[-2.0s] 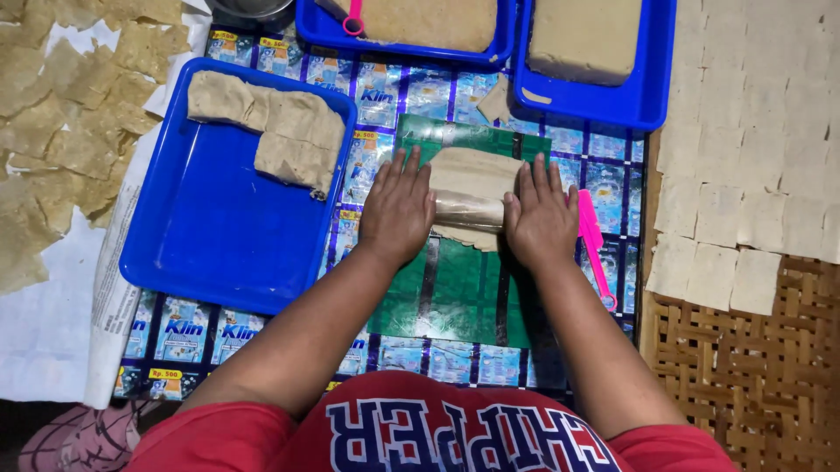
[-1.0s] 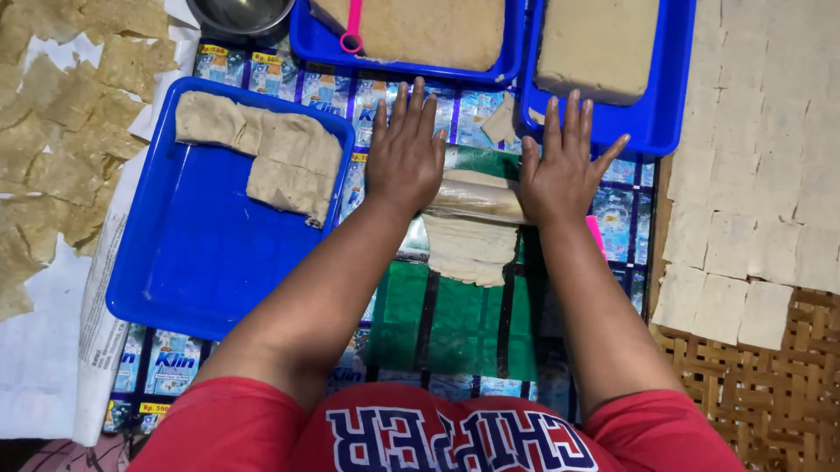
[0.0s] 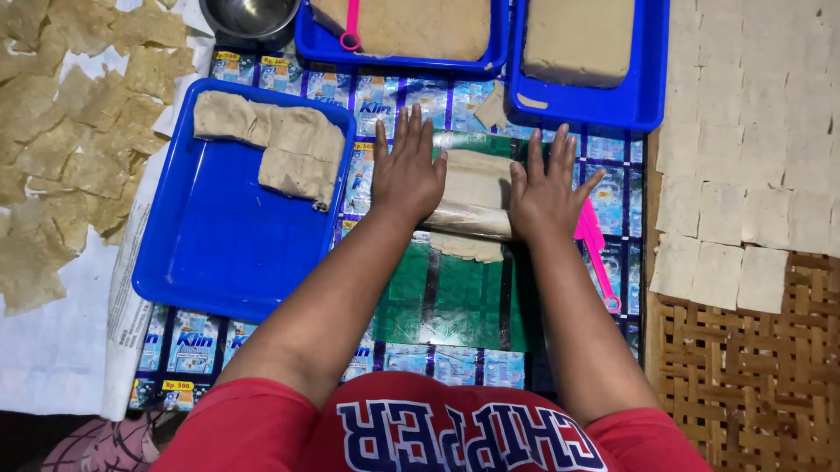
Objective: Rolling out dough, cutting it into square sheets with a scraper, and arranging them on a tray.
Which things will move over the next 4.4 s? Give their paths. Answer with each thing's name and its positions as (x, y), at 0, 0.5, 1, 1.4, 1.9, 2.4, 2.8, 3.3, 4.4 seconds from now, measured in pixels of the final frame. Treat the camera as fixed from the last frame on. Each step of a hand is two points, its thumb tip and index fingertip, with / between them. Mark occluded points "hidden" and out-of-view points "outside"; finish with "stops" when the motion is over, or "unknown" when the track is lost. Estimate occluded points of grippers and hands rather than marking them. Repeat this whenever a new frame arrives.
wooden rolling pin: (470, 220) (463, 254) (468, 203) (465, 182) (471, 236) (392, 172) (376, 181) (367, 182) (361, 179)
pink plastic scraper: (596, 253) (596, 253) (596, 253) (596, 253) (596, 253) (579, 234) (591, 243) (554, 237) (479, 229)
left hand: (445, 153)/(429, 123) (425, 273)/(431, 232) (440, 191)/(426, 162) (433, 148)/(423, 117) (435, 257)/(427, 205) (385, 236)/(355, 203) (385, 262)/(386, 229) (381, 261)/(376, 227) (375, 260)/(370, 226)
right hand: (515, 162)/(536, 133) (489, 278)/(495, 235) (480, 204)/(511, 165) (480, 167)/(514, 128) (496, 264)/(501, 234) (573, 240)/(585, 216) (563, 241)/(564, 232) (527, 239)/(530, 240) (450, 232)/(455, 226)

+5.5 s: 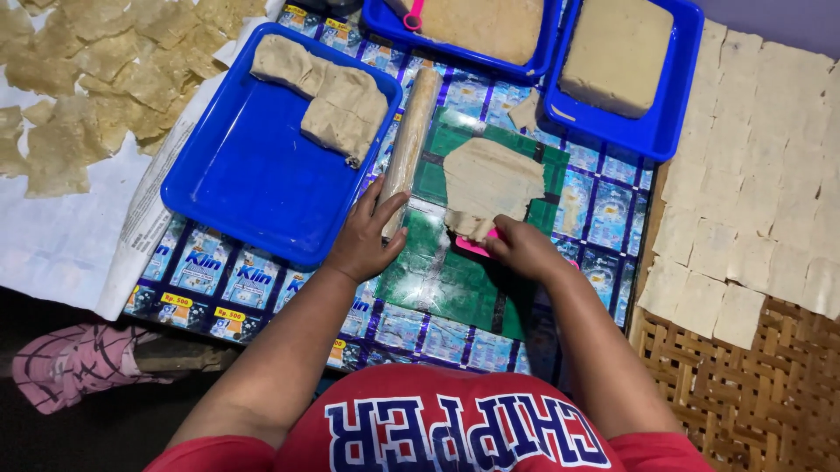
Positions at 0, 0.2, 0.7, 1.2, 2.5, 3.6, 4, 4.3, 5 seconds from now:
pink plastic scraper: (512, 253) (524, 228) (580, 208) (520, 293) (511, 297) (500, 260) (454, 274) (453, 262) (470, 214)
ragged dough strip: (470, 227) (489, 192) (510, 151) stops
right hand: (487, 244)/(498, 242) (504, 214)/(513, 206) (576, 213)/(584, 204) (517, 282)/(527, 284) (509, 286)/(518, 290) (499, 250)/(511, 253) (455, 265)/(465, 266) (455, 253)/(465, 253) (471, 203)/(480, 205)

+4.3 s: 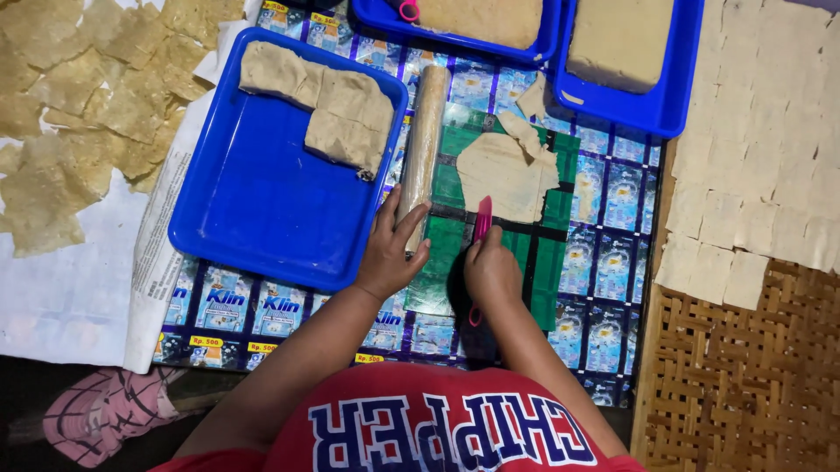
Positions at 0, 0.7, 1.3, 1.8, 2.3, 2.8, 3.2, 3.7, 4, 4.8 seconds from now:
pink plastic scraper: (479, 257) (494, 207) (617, 210) (609, 196) (572, 184) (568, 194) (586, 260) (614, 189) (572, 232) (557, 243)
right hand: (479, 246)/(487, 244) (492, 192)/(500, 193) (609, 210)/(605, 209) (597, 196)/(597, 199) (560, 185)/(562, 188) (561, 203)/(556, 188) (576, 259)/(567, 245) (600, 193)/(596, 184) (567, 235)/(574, 234) (556, 248)/(561, 246)

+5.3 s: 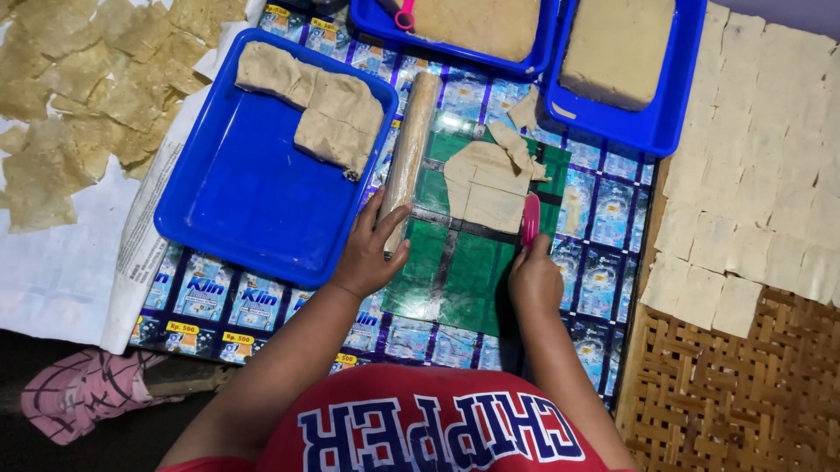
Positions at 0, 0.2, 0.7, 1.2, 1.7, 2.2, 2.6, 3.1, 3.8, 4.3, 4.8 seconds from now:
pink plastic scraper: (528, 252) (564, 220) (562, 225) (531, 256) (521, 259) (528, 255) (526, 269) (535, 259) stops
rectangular cut dough piece: (493, 207) (493, 207) (493, 207) (493, 207) (503, 218) (487, 215) (494, 230) (570, 294) (760, 310) (800, 307) (787, 308)
left hand: (405, 242)/(410, 208) (405, 242)/(410, 209) (403, 242)/(420, 218) (437, 233)/(438, 216) (484, 191)/(491, 204) (490, 195)/(480, 204) (500, 215)/(492, 229) (565, 274)/(559, 265) (757, 285)/(761, 279) (836, 275)/outside (706, 308)/(737, 304)
right hand: (525, 253)/(533, 249) (558, 230)/(564, 223) (546, 219)/(549, 234) (527, 254)/(528, 255) (513, 255)/(512, 258) (524, 275)/(532, 256) (532, 270)/(515, 260) (638, 322)/(607, 311) (827, 352)/(804, 337) (816, 346)/(813, 340) (802, 343)/(796, 334)

